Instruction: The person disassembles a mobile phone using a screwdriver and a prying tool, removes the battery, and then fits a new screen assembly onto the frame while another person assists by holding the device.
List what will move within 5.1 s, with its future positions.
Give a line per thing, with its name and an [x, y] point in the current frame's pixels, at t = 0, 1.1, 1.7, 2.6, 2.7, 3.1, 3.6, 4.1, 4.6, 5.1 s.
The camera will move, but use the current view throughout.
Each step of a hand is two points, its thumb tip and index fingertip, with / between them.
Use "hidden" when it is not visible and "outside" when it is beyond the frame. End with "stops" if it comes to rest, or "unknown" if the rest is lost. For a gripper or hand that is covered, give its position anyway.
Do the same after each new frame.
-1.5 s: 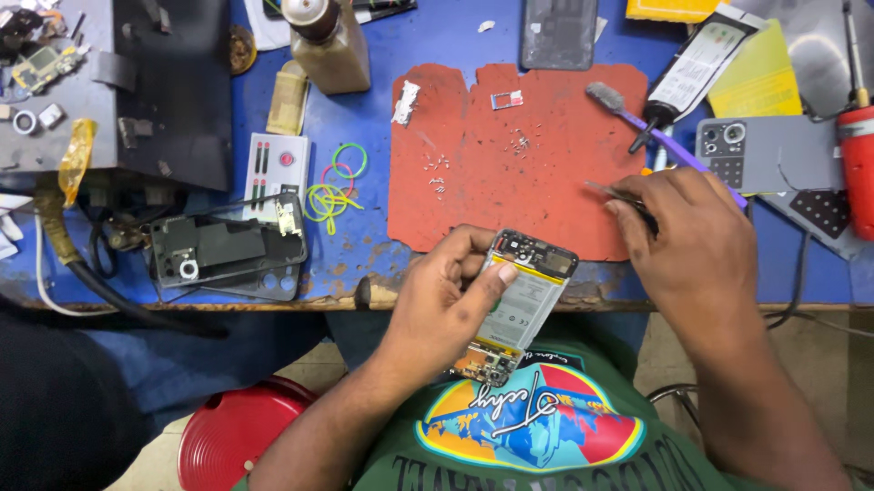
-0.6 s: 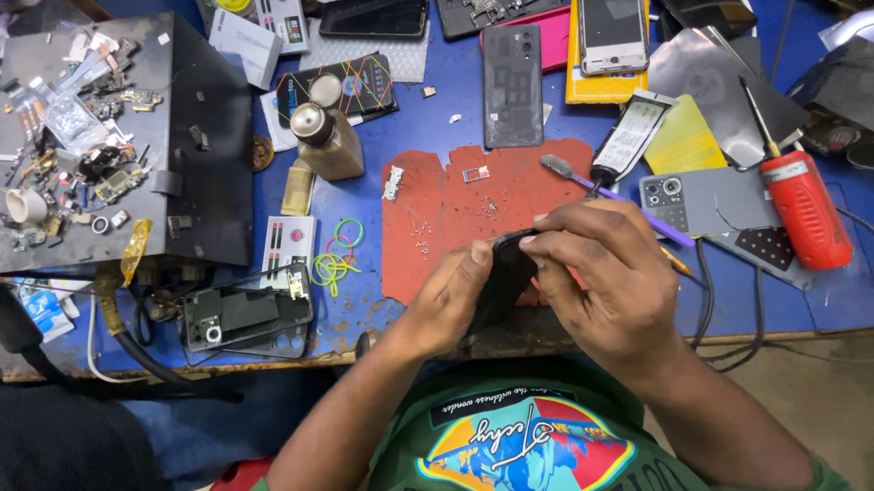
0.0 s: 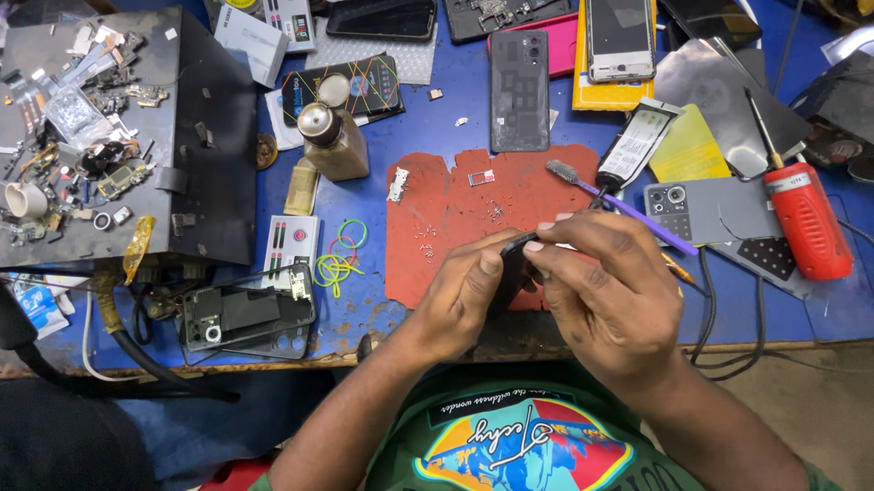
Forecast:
phone body frame: [509, 273] [471, 253] [474, 254] [487, 249] [488, 250] [501, 248] [503, 253] [503, 253] [530, 249] [543, 253]
phone screen assembly: [513, 276] [473, 256] [476, 256] [488, 251] [489, 251] [502, 249] [503, 255] [504, 255] [525, 257] hidden
small metal prying blade: hidden hidden hidden hidden hidden [628, 228] [515, 202] [515, 204] [547, 235] [561, 252]
left hand: [491, 254]/[537, 269] [425, 230]/[501, 228] [425, 234]/[503, 227] [447, 216]/[517, 226] [447, 217]/[517, 227] [466, 194]/[534, 221] [482, 196]/[539, 246] [483, 202]/[538, 251] [517, 224]/[554, 257] [525, 239]/[554, 262]
right hand: [537, 259]/[538, 245] [657, 281]/[658, 264] [631, 255]/[632, 244] [637, 263]/[651, 256] [641, 265]/[655, 260] [641, 226]/[664, 225] [536, 203]/[530, 195] [539, 217]/[525, 200] [567, 239]/[564, 217] [603, 244]/[570, 235]

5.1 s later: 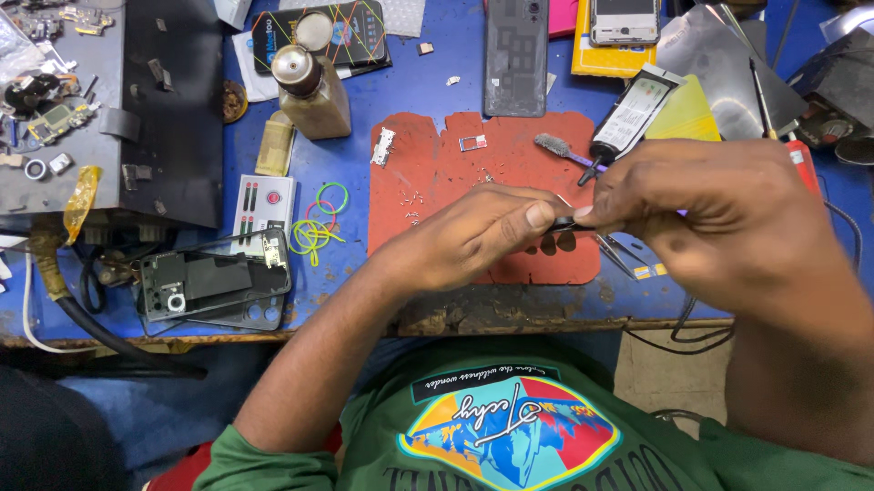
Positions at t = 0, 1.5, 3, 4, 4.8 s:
phone body frame: [557, 225] [525, 218] [494, 211] [500, 218] [503, 193]
phone screen assembly: hidden [521, 241] [498, 235] [503, 235] [500, 228]
small metal prying blade: [579, 225] [559, 230] [537, 222] [539, 232] [505, 262]
left hand: [543, 209]/[564, 235] [559, 240]/[501, 205] [479, 222]/[481, 215] [467, 225]/[481, 216] [490, 212]/[472, 213]
right hand: [624, 217]/[592, 207] [623, 224]/[585, 213] [555, 235]/[567, 217] [545, 244]/[565, 228] [519, 272]/[517, 258]

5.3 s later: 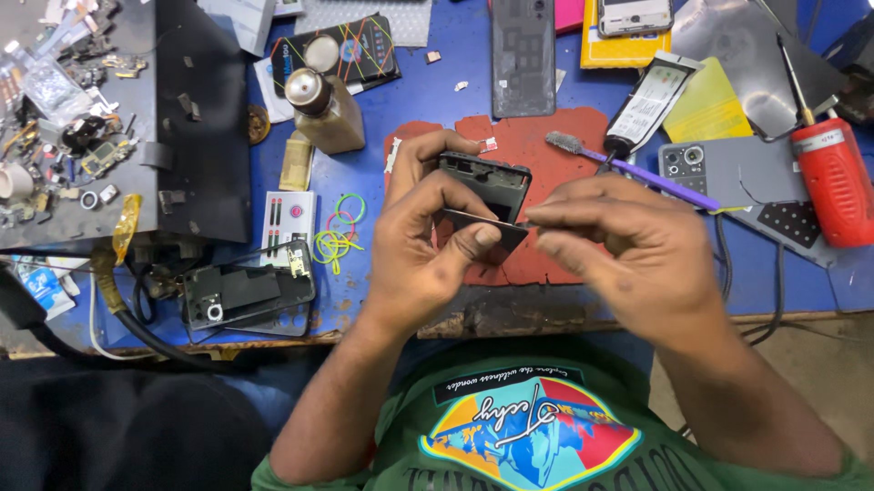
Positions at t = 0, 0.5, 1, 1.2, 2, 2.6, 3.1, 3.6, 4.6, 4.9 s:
phone body frame: [485, 188] [476, 192] [469, 196] [460, 190] [489, 253] [494, 268] [471, 273] [467, 280] [504, 270] [507, 274]
phone screen assembly: [492, 237] [504, 321] [669, 195] [700, 176] [674, 197] stops
small metal prying blade: [527, 225] hidden hidden hidden hidden [510, 257] [477, 249] [452, 249] [449, 292] [446, 307]
left hand: [508, 234]/[482, 227] [471, 199]/[483, 131] [467, 191]/[445, 130] [453, 195]/[432, 157] [450, 269]/[432, 206] [446, 303]/[440, 206] [441, 313]/[442, 222] [450, 318]/[448, 234] stops
right hand: [551, 245]/[541, 217] [571, 371]/[549, 358] [676, 252]/[685, 253] [713, 234]/[716, 231] [642, 278]/[649, 290] [534, 260]/[524, 246] [491, 258]/[488, 241] [466, 253]/[465, 234] [456, 296]/[461, 280] [451, 311]/[457, 298]

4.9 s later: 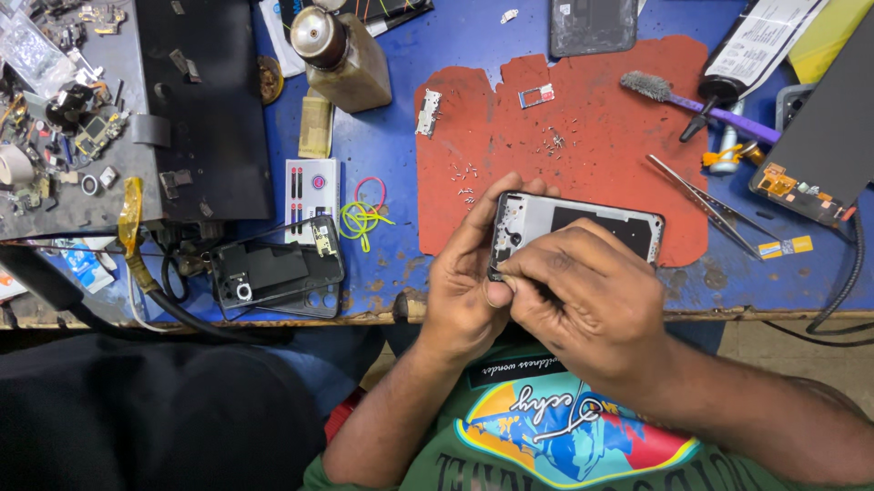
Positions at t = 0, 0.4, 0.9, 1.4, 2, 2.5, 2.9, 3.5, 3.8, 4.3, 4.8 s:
phone body frame: [579, 235] [578, 238] [526, 231] [524, 310] [502, 301] [493, 287] [486, 257] [487, 229] [487, 226] [485, 223] [509, 249]
small metal prying blade: [500, 274] [499, 282] [493, 276] [468, 215] [454, 220] [453, 253] [444, 294] [437, 325] [438, 332] [438, 347] [529, 295]
left hand: [501, 292]/[512, 178] [498, 301]/[517, 181] [488, 292]/[516, 174] [429, 214]/[513, 153] [424, 195]/[513, 157] [420, 180]/[510, 162] [413, 154]/[505, 153] [408, 122]/[497, 123] [412, 119]/[495, 122] [412, 117]/[494, 114] [479, 132]/[554, 102]
right hand: [506, 279]/[515, 264] [508, 288]/[514, 275] [504, 279]/[510, 265] [482, 223]/[487, 203] [473, 228]/[470, 210] [472, 260]/[465, 245] [464, 289]/[456, 280] [452, 322]/[446, 315] [456, 327]/[446, 319] [456, 345]/[440, 333] [595, 197]/[587, 188]

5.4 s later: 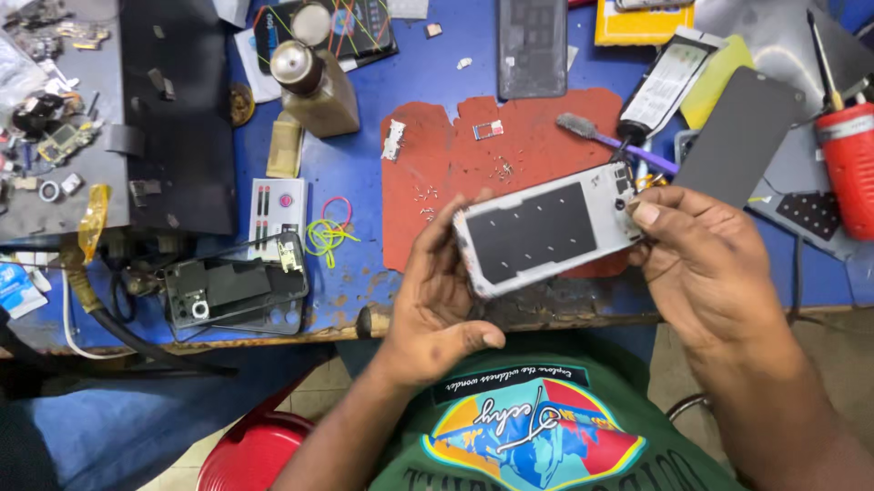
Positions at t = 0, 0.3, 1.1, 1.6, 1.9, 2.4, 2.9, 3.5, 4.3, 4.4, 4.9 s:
phone body frame: [549, 229] [521, 248] [481, 264] [476, 267] [475, 267] [456, 282] [466, 276] [475, 266] stops
small metal prying blade: [571, 258] [610, 234] [462, 232] [460, 242] [459, 249] [455, 245] [461, 248] [456, 247] [453, 248] [455, 254] [454, 259]
left hand: [498, 343]/[458, 202] [477, 316]/[446, 195] [481, 310]/[460, 213] [475, 307]/[458, 217] [472, 308]/[457, 221] [622, 216]/[616, 211] [703, 237]/[699, 195] [471, 311]/[455, 215] stops
right hand: [651, 210]/[640, 204] [622, 238]/[621, 225] [479, 237]/[478, 221] [471, 252]/[473, 232] [472, 255]/[465, 232] [461, 254]/[463, 234] [471, 258]/[468, 238] [466, 248]/[467, 231] [467, 249]/[465, 231] [466, 254]/[466, 236] [465, 256]/[465, 240]

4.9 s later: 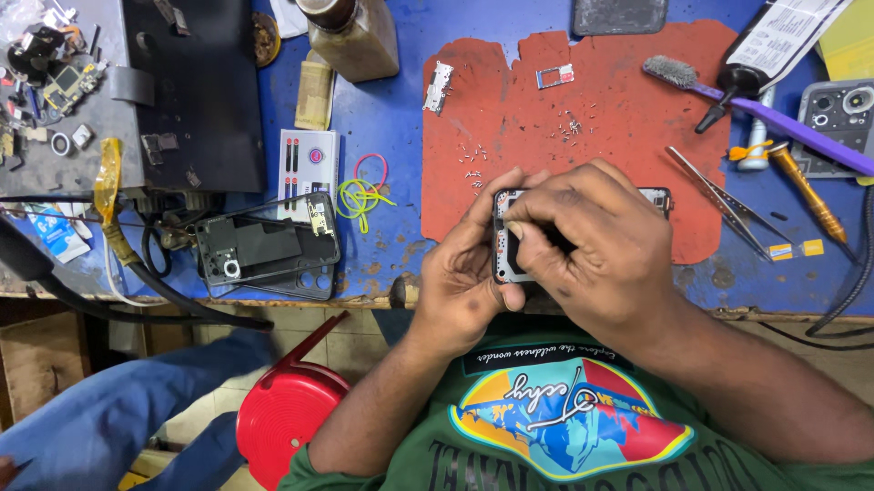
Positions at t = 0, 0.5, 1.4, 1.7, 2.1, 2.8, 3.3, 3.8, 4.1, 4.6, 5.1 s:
phone body frame: [530, 237] [548, 231] [548, 234] [554, 231] [552, 231] [558, 238] [573, 231] [571, 230] [572, 232] [576, 236] [523, 228]
small metal prying blade: [507, 225] [500, 235] [504, 241] [502, 250] [502, 240] [505, 250] [507, 260] [510, 260] [509, 266] [505, 284] [495, 276]
right hand: [520, 222]/[523, 203] [515, 235]/[518, 217] [519, 239]/[523, 223] [515, 247]/[519, 233] [518, 239]/[522, 224] [518, 251]/[525, 236] [517, 257]/[521, 243] [521, 259]/[525, 244] [517, 267]/[523, 249] [516, 289]/[516, 273] [516, 279]/[511, 259]

